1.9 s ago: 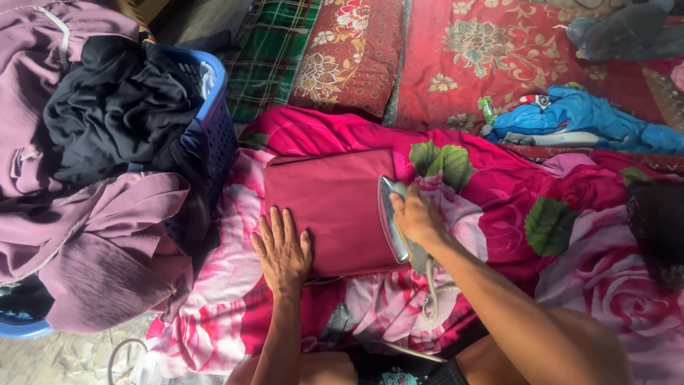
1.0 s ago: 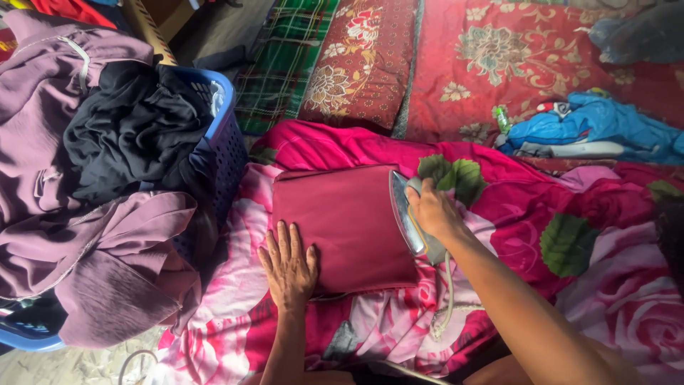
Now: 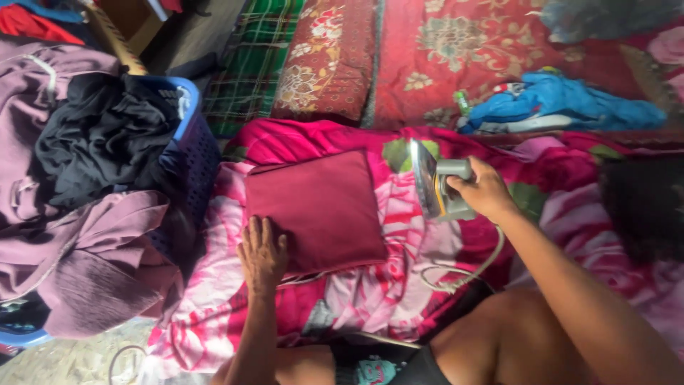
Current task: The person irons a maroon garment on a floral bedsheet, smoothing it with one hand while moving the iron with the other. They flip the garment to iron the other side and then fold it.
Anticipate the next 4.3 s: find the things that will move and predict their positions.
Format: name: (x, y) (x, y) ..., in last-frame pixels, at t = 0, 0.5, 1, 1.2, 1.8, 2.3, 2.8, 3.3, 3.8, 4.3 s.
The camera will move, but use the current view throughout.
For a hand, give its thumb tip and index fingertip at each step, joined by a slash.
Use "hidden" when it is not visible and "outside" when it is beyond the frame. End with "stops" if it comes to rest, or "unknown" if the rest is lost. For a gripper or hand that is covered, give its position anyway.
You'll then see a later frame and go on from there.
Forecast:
grey clothes iron: (438, 185) (464, 182) (456, 180) stops
left hand: (284, 239)/(266, 221) (279, 253)/(258, 238) (274, 255)/(250, 241) (272, 255)/(248, 241) (261, 247)/(235, 237) (273, 234)/(257, 242) (263, 225)/(260, 225) (256, 225)/(257, 222) (253, 244)/(247, 245) (222, 251)/(240, 252)
right hand: (451, 179)/(463, 171) (469, 182)/(476, 175) (468, 181)/(483, 162) (467, 179)/(486, 154) (453, 225)/(455, 212) (363, 210)/(377, 207) (358, 198)/(369, 189) (363, 196)/(366, 191) (311, 239)/(310, 227) (268, 267)/(264, 251)

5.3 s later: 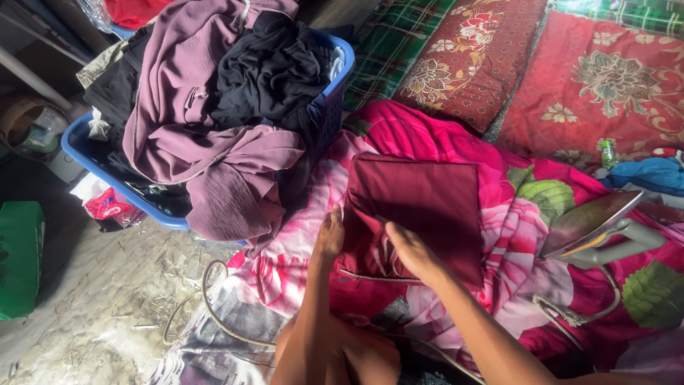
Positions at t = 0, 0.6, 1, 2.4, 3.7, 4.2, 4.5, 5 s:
maroon garment: (413, 219) (416, 220) (414, 221) (452, 217) (464, 222) (459, 223) (444, 223) (426, 221)
left hand: (337, 202)/(338, 212) (349, 216)/(354, 205) (345, 222)/(350, 214) (352, 194)/(336, 194) (512, 197)/(504, 201) (500, 192)/(494, 194) (458, 174)/(463, 187) (444, 184)/(436, 184)
right hand: (392, 223)/(385, 222) (373, 216)/(377, 224) (401, 211)/(402, 210) (589, 182)/(584, 163) (602, 184)/(602, 167) (595, 193)/(588, 173) (546, 203)/(539, 183) (447, 243)/(453, 225)

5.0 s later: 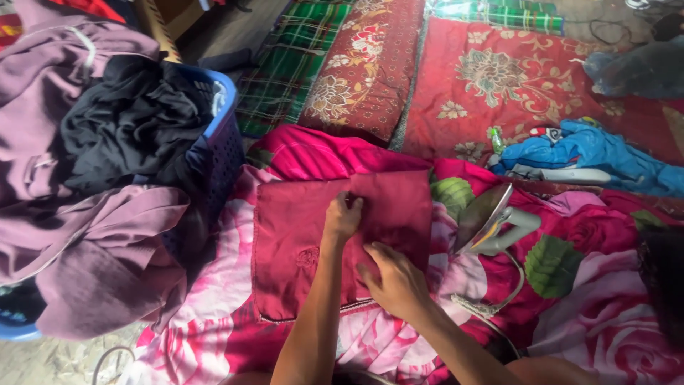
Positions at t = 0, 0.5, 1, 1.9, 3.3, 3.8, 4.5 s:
maroon garment: (344, 244) (340, 243) (339, 247) (341, 248) (347, 245) (364, 243) (376, 238)
left hand: (359, 200)/(352, 201) (345, 199)/(342, 197) (419, 207)/(415, 182) (383, 185)/(370, 186) (284, 259)/(257, 265) (312, 256)/(302, 230) (390, 279)/(385, 256)
right hand: (361, 267)/(366, 246) (438, 289)/(427, 248) (425, 301)/(417, 258) (397, 266)/(408, 240) (344, 268)/(359, 238) (337, 240)/(353, 209) (370, 194)/(374, 192)

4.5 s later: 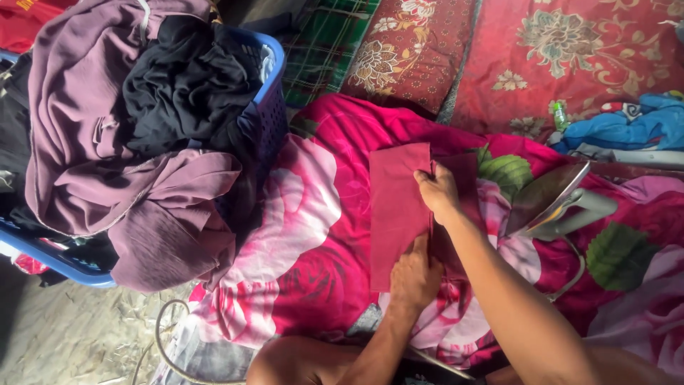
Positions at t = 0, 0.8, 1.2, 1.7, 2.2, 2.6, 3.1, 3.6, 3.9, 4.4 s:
grey clothes iron: (561, 205) (561, 205) (561, 205) (561, 205) (561, 205) (561, 205) (561, 205) (561, 205) (556, 206) (440, 237)
maroon garment: (417, 216) (434, 210) (432, 217) (431, 223) (431, 223) (433, 226) (392, 221) stops
left hand: (432, 260)/(427, 236) (446, 253)/(458, 241) (436, 212)/(429, 183) (455, 185)/(452, 162) (477, 169)/(455, 146) (414, 167)/(387, 164) (327, 246)/(313, 249) (386, 223)/(367, 196) (382, 215)/(371, 190) (374, 210)/(371, 183)
right hand: (414, 170)/(417, 168) (465, 200)/(481, 183) (469, 214)/(479, 193) (444, 248)/(455, 216) (436, 249)/(449, 223) (454, 252)/(484, 235) (437, 207)/(442, 188) (501, 268)/(499, 243) (554, 216)/(581, 200) (426, 200)/(437, 208)

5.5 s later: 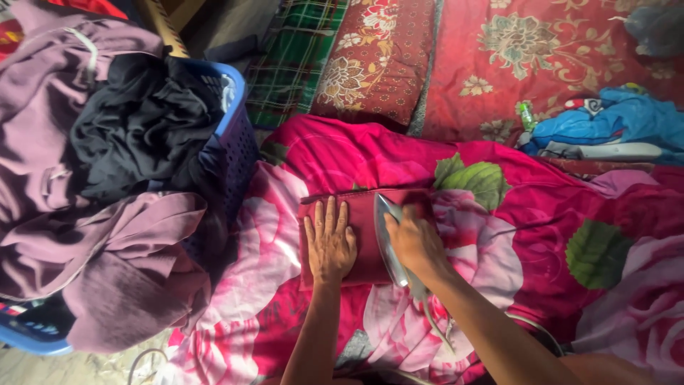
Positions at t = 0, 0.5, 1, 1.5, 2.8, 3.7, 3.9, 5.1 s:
grey clothes iron: (400, 244) (431, 248) (429, 249) (433, 259) (403, 250) (432, 239) (419, 250) (329, 255)
maroon garment: (363, 237) (363, 237) (363, 237) (363, 237) (363, 237) (363, 237) (360, 238) (379, 238)
left hand: (348, 230)/(345, 202) (349, 231)/(346, 202) (348, 233)/(344, 204) (349, 233)/(344, 203) (331, 235)/(318, 209) (326, 234)/(307, 209) (314, 220)/(284, 215) (304, 259)/(300, 252)
right hand: (386, 215)/(405, 219) (425, 216)/(446, 220) (426, 216)/(441, 223) (425, 227)/(442, 233) (395, 221)/(412, 221) (431, 204)/(445, 208) (409, 211)/(423, 223) (312, 232)/(332, 224)

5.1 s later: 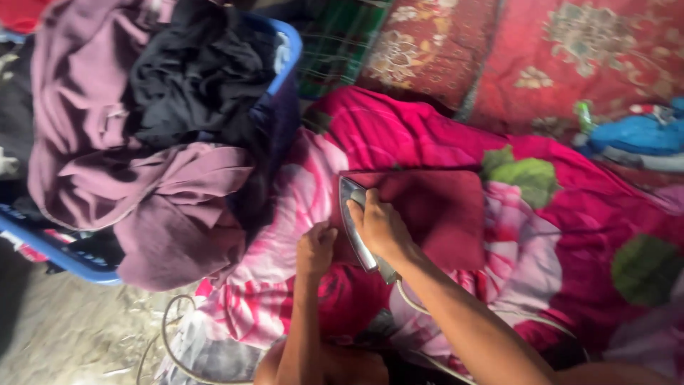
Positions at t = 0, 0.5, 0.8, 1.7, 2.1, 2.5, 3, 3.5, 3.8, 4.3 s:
grey clothes iron: (364, 227) (452, 241) (455, 241) (493, 248) (377, 230) (439, 233) (497, 258) (463, 213) (472, 235) (482, 249)
left hand: (334, 229)/(329, 222) (334, 231)/(331, 223) (386, 209)/(375, 181) (357, 214)/(340, 189) (343, 227)/(329, 203) (344, 226)/(328, 202) (375, 216)/(361, 185) (389, 216)/(375, 187) (389, 215)/(374, 186) (347, 230)/(328, 207)
right hand: (350, 202)/(369, 198) (450, 209)/(466, 211) (452, 210)/(468, 211) (488, 208)/(497, 221) (365, 206)/(385, 201) (435, 203)/(454, 200) (502, 223)/(508, 233) (465, 181)/(479, 185) (473, 201)/(488, 205) (480, 211)/(491, 216)

